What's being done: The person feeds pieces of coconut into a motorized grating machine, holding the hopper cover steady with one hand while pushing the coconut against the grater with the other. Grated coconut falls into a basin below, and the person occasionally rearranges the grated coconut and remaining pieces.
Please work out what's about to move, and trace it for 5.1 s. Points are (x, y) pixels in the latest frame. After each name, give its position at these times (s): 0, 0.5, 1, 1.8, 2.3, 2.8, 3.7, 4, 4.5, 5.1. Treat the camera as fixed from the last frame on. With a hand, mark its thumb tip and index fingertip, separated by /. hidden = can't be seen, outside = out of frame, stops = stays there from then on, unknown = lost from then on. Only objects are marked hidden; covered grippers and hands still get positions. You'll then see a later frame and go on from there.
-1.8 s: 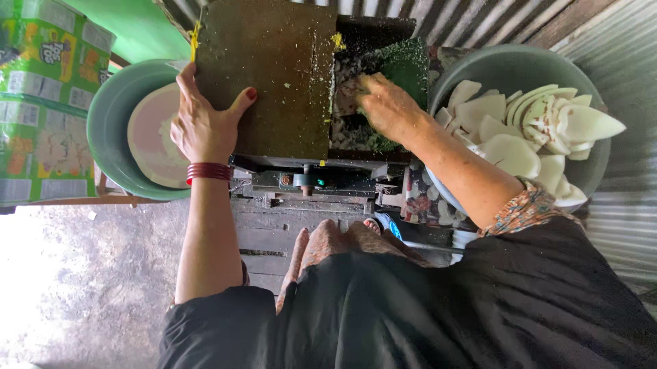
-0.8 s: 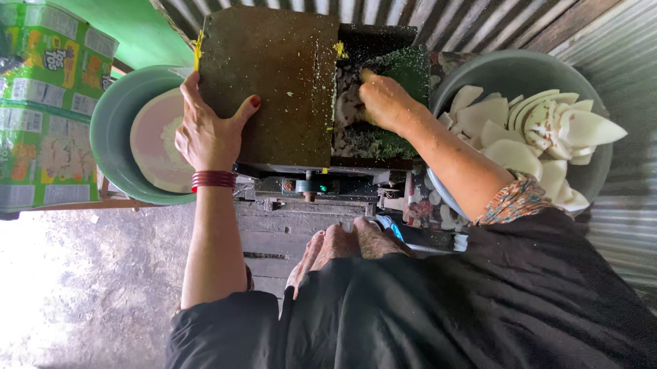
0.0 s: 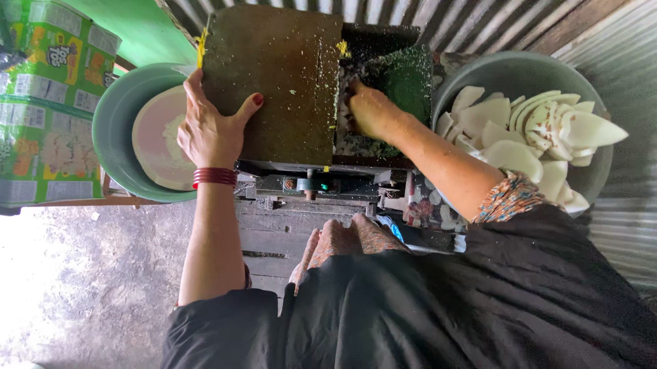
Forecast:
rounded white coconut slice: (513, 160) (513, 160) (513, 160) (500, 163) (389, 112) (352, 104) (346, 111) (361, 114) (351, 120) (348, 122)
left hand: (263, 98)/(195, 73) (263, 99)/(197, 74) (259, 104)/(197, 76) (251, 110)/(192, 81) (259, 98)/(195, 73) stops
right hand: (364, 115)/(358, 109) (370, 111)/(369, 113) (357, 116)/(357, 115) (516, 157)/(527, 151) (401, 96)/(383, 92) (366, 132)/(359, 86) (354, 129)/(354, 84) (354, 132)/(370, 85) (373, 133)/(364, 102) (365, 128)/(361, 113)

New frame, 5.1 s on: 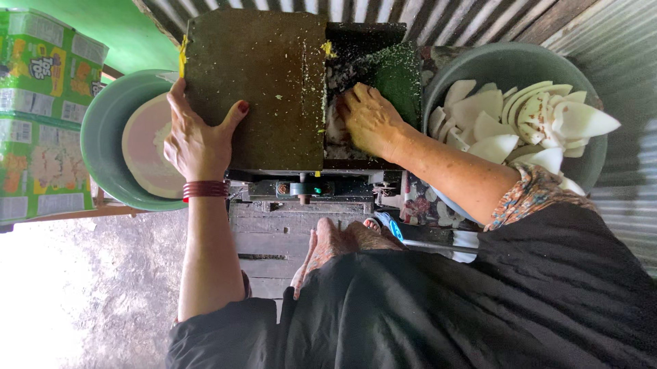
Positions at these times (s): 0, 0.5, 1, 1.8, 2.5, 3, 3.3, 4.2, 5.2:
broad white coconut slice: (476, 108) (476, 108) (476, 108) (476, 108) (476, 108) (476, 108) (473, 107) (336, 116) (334, 118)
right hand: (356, 126)/(351, 112) (371, 125)/(368, 114) (352, 127)/(347, 106) (367, 120)/(365, 114) (348, 130)/(347, 119) (435, 70)/(420, 69) (478, 108)/(483, 81) (365, 121)/(356, 101) (353, 104)/(346, 90)

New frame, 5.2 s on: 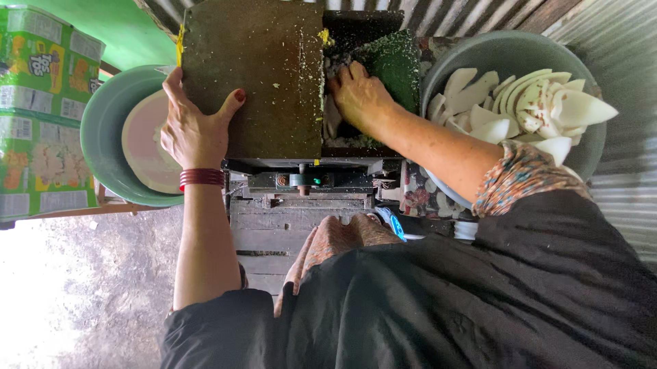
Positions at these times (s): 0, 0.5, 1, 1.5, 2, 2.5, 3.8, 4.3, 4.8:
broad white coconut slice: (333, 111) (332, 111) (331, 110) (331, 95) (331, 99) (336, 96) (333, 103) (331, 105) (340, 102)
right hand: (352, 96)/(344, 82) (353, 102)/(350, 84) (344, 98)/(339, 78) (358, 75)/(353, 57) (351, 108)/(343, 73) (359, 103)/(365, 102) (353, 114)/(353, 108) (347, 114)/(344, 110) (370, 104)/(356, 80)

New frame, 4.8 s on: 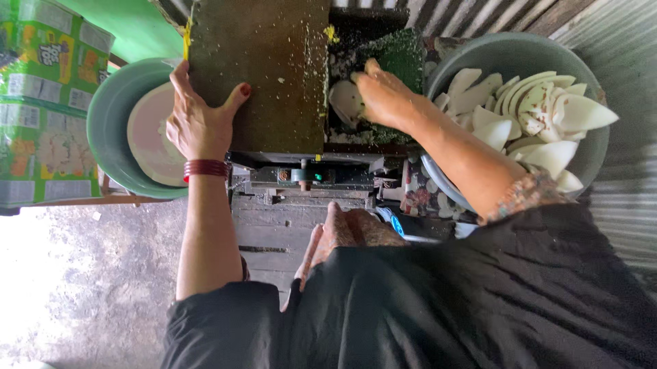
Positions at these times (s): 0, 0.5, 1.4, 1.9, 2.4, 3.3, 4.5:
broad white coconut slice: (345, 101) (342, 106) (337, 106) (338, 103) (337, 109) (333, 108) hidden
right hand: (374, 105)/(361, 80) (374, 109)/(372, 113) (352, 106)/(347, 104) (361, 103)/(360, 102) (355, 109)/(356, 107) (469, 95)/(461, 59) (383, 65)/(384, 57)

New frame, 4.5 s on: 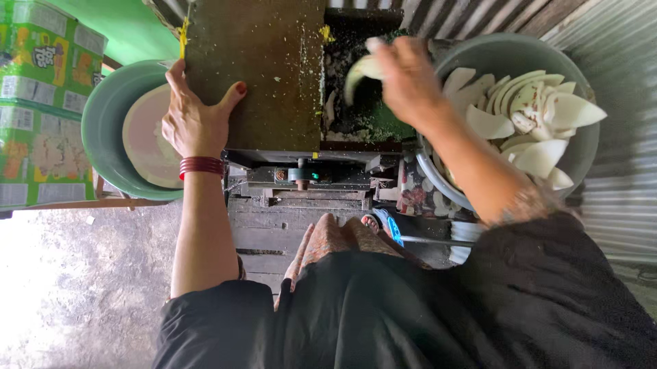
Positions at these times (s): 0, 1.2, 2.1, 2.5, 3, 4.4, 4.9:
speckled curved coconut slice: (361, 75) (348, 93) (342, 102) (338, 104) (341, 104) (339, 104) (338, 109)
right hand: (378, 65)/(378, 58) (353, 119)/(343, 96) (364, 121)/(352, 116) (364, 120)/(352, 115) (349, 126)/(355, 81) (367, 117)/(369, 107) (374, 104)/(380, 105)

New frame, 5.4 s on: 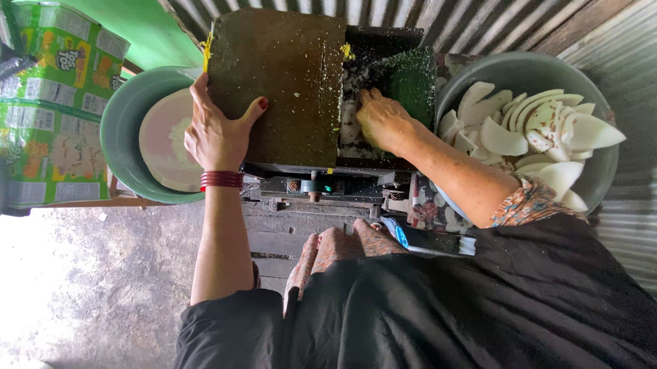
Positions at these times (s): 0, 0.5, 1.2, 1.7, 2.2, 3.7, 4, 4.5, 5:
white coconut wedge: (502, 138) (502, 138) (502, 138) (502, 138) (502, 138) hidden (507, 150) (372, 88) (355, 100)
left hand: (268, 102)/(202, 77) (261, 104)/(202, 80) (265, 103)/(202, 79) (262, 98)/(202, 74) (264, 106)/(202, 81) (251, 115)/(196, 86) (258, 105)/(199, 80) (262, 97)/(200, 74) (265, 100)/(201, 77)
right hand: (374, 122)/(373, 116) (380, 126)/(377, 124) (372, 126)/(372, 123) (373, 123)/(372, 118) (373, 124)/(370, 124) (484, 126)/(483, 105) (494, 147)/(487, 133) (374, 89)/(364, 69) (377, 102)/(376, 103)

